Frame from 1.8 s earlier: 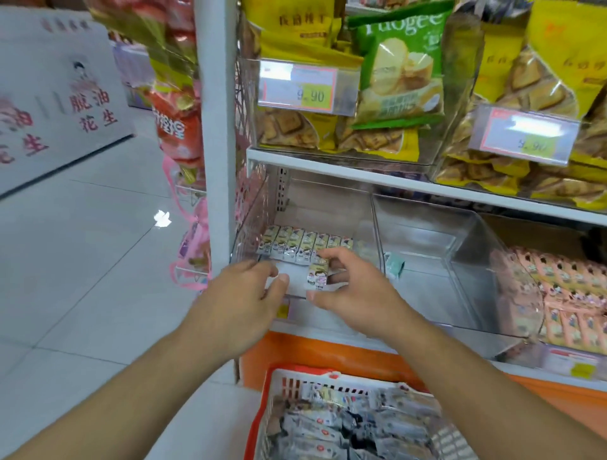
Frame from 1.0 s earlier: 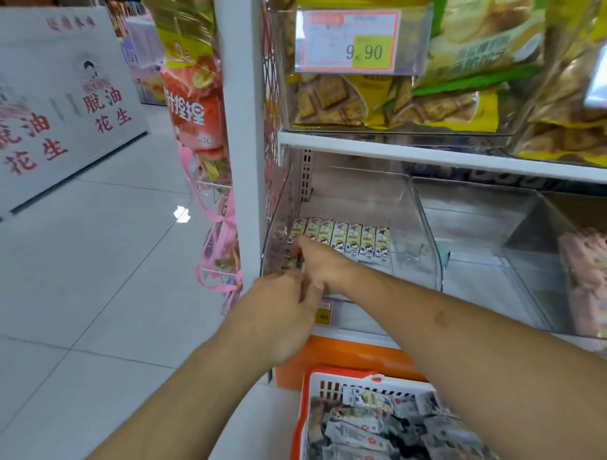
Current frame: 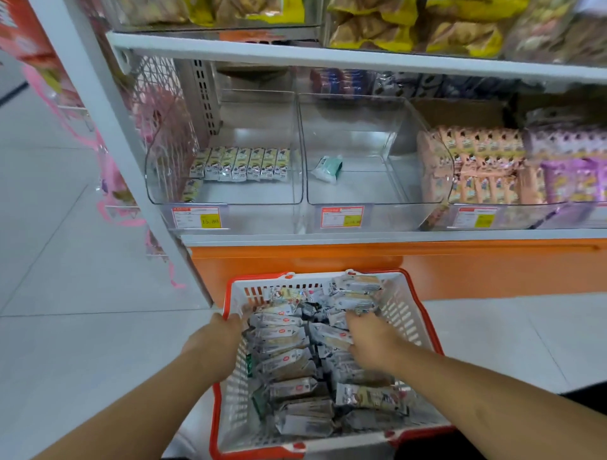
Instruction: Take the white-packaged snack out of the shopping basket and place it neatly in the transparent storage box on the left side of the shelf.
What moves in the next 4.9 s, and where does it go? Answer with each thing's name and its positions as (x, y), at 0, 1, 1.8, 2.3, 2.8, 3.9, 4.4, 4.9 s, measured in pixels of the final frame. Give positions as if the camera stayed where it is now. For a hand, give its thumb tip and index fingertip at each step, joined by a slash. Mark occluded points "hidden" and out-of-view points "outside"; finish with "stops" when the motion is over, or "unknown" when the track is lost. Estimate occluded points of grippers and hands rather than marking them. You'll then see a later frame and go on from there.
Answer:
white-wrapped snack bar: hidden (344, 209) (302, 221) (293, 204) (240, 169) hidden (206, 192) (206, 192)
left hand: (220, 346)/(231, 327) (334, 198)/(336, 225) (311, 228)/(302, 222) (272, 193)/(283, 202) (175, 152)/(201, 190) (188, 162)/(200, 192) (243, 322)/(234, 313) (248, 326)/(245, 310)
right hand: (358, 342)/(352, 319) (362, 261)/(361, 218) (320, 213)/(307, 175) (286, 243)/(281, 175) (230, 189)/(231, 149) (223, 171)/(226, 162) (369, 346)/(361, 337) (391, 392)/(392, 390)

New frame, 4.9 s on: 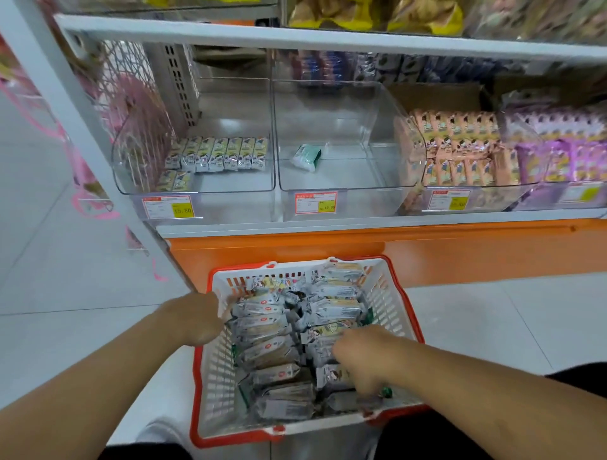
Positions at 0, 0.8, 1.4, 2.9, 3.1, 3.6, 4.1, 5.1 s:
white-wrapped snack bar: (341, 377) (259, 199) (236, 178) (196, 182) stops
white-wrapped snack bar: hidden hidden hidden hidden hidden hidden (283, 257) (229, 166)
left hand: (225, 314)/(223, 299) (265, 210)/(255, 199) (177, 160)/(180, 188) (246, 268)/(235, 276) (237, 311)/(222, 298) (241, 308)/(230, 298) (275, 234)/(281, 239) (176, 163)/(184, 175)
right hand: (367, 373)/(367, 371) (268, 226)/(253, 176) (228, 206)/(224, 163) (341, 269)/(326, 260) (343, 292)/(343, 262) (348, 292)/(344, 270) (317, 254)/(287, 247) (216, 193)/(216, 141)

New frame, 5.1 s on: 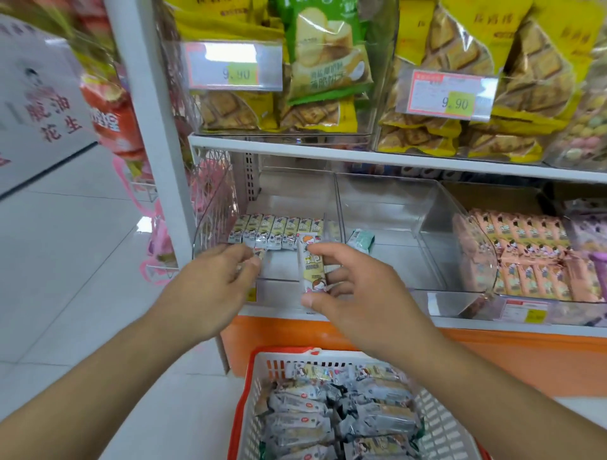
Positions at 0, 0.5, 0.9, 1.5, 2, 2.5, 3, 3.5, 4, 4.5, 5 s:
white-wrapped snack bar: (312, 269) (274, 260) stops
white-wrapped snack bar: hidden hidden hidden hidden hidden (357, 343) (329, 306) (302, 258) (286, 264) stops
left hand: (260, 259)/(261, 267) (243, 258)/(226, 279) (249, 260)/(230, 287) (290, 367)/(273, 383) (295, 413)/(284, 393) (378, 369)/(376, 342) (335, 294)/(335, 307) (255, 259)/(250, 280) (253, 263)/(231, 287) (258, 266)/(254, 271) (277, 405)/(267, 396)
right hand: (299, 297)/(303, 245) (260, 278)/(270, 254) (259, 265)/(269, 251) (386, 384)/(378, 374) (413, 436)/(397, 418) (361, 320)/(361, 335) (328, 341)/(326, 277) (289, 279)/(295, 238) (291, 272)/(285, 263) (281, 265)/(278, 253) (394, 443)/(384, 429)

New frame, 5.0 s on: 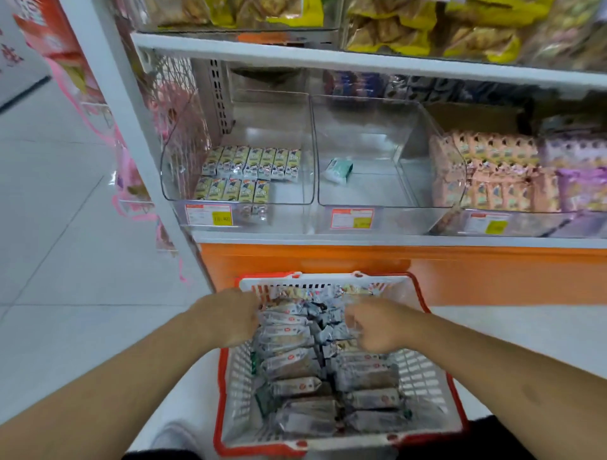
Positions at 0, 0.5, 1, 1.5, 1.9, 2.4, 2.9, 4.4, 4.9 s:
white-wrapped snack bar: hidden hidden (334, 264) (296, 226) (283, 183) (274, 190) hidden (277, 195) (277, 195)
left hand: (259, 315)/(250, 310) (267, 328)/(258, 327) (314, 245)/(327, 257) (276, 212)/(292, 199) (228, 182)/(232, 195) (221, 187)/(216, 213) (224, 190)/(220, 210) (283, 335)/(258, 348) (287, 335)/(264, 343)
right hand: (364, 340)/(357, 331) (380, 362)/(373, 355) (318, 283)/(338, 247) (295, 253)/(295, 214) (273, 192)/(272, 166) (278, 198)/(274, 193) (259, 189)/(270, 198) (370, 377)/(353, 355) (372, 376)/(354, 365)

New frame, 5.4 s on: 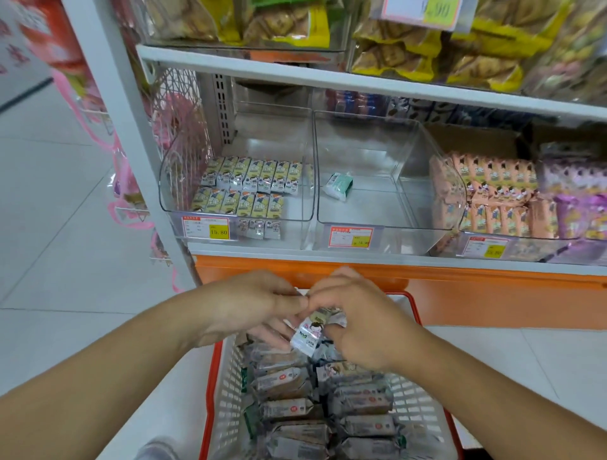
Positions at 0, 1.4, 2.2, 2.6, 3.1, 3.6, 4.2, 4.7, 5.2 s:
white-wrapped snack bar: (312, 329) (291, 209) stops
white-wrapped snack bar: hidden hidden hidden hidden (309, 338) (287, 261) (260, 183) (210, 163) (210, 164)
left hand: (309, 306)/(310, 309) (284, 227)/(298, 192) (244, 335)/(233, 326) (236, 384)/(232, 388) (299, 293)/(304, 316) (284, 225)/(292, 247) (204, 181)/(214, 194) (196, 180)/(193, 212) (203, 185)/(193, 213)
right hand: (323, 330)/(299, 316) (333, 233)/(324, 205) (363, 391)/(366, 391) (376, 433)/(369, 426) (342, 337)/(295, 329) (280, 297)/(272, 240) (252, 208)/(251, 170) (210, 168)/(207, 150) (199, 163)/(212, 141)

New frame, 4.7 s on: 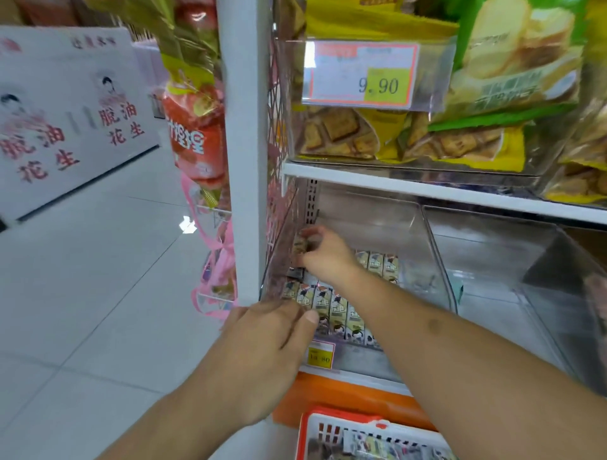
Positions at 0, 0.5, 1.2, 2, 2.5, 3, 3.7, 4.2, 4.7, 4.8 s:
white-wrapped snack bar: hidden hidden hidden outside outside outside (320, 258) (315, 255) (327, 275) (327, 275)
left hand: (317, 309)/(301, 342) (320, 311)/(302, 345) outside/(346, 454) outside outside outside/(434, 430) (321, 312)/(299, 347) (325, 319)/(304, 350) outside outside
right hand: (301, 259)/(299, 240) (293, 256)/(306, 231) outside outside outside/(474, 445) outside/(446, 393) (304, 277)/(320, 238) (310, 263)/(323, 231) outside outside

